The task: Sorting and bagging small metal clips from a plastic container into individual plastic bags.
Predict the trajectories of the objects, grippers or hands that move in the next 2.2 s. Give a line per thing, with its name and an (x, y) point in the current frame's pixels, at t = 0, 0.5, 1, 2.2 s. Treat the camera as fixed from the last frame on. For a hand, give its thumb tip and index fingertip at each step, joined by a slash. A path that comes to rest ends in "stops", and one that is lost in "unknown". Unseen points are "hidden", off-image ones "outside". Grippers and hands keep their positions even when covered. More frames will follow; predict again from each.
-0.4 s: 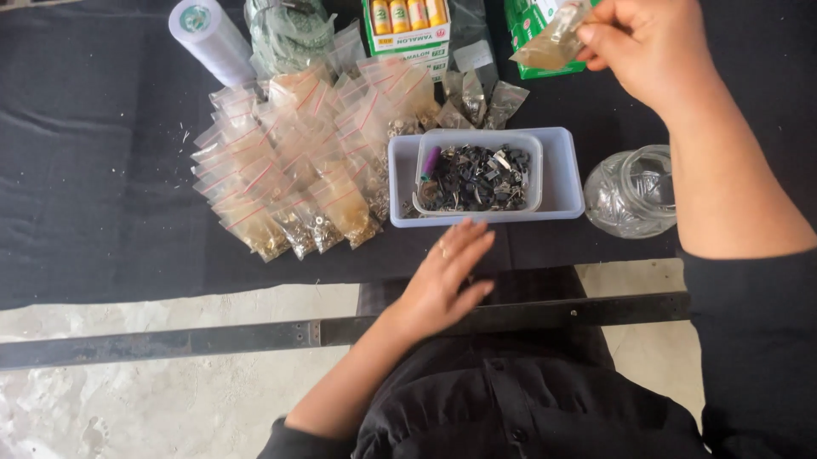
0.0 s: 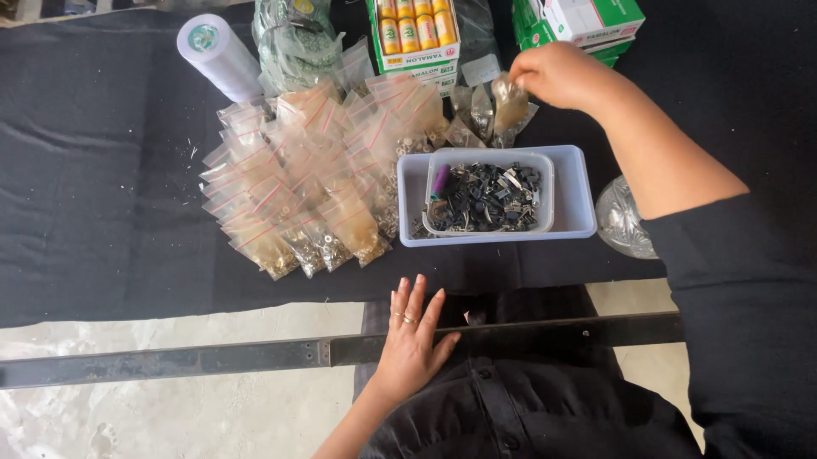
small plastic bag of brass-colored clips: (508, 105) (481, 124) stops
small plastic bag of dark metal clips: (518, 125) (514, 121) (511, 118) (518, 182)
left hand: (457, 334)/(441, 292) (456, 330)/(443, 290) (454, 331)/(444, 295) (511, 206)/(478, 139)
right hand: (522, 79)/(512, 83) (481, 102)/(475, 110) (532, 100)/(532, 104) (537, 143)/(534, 142)

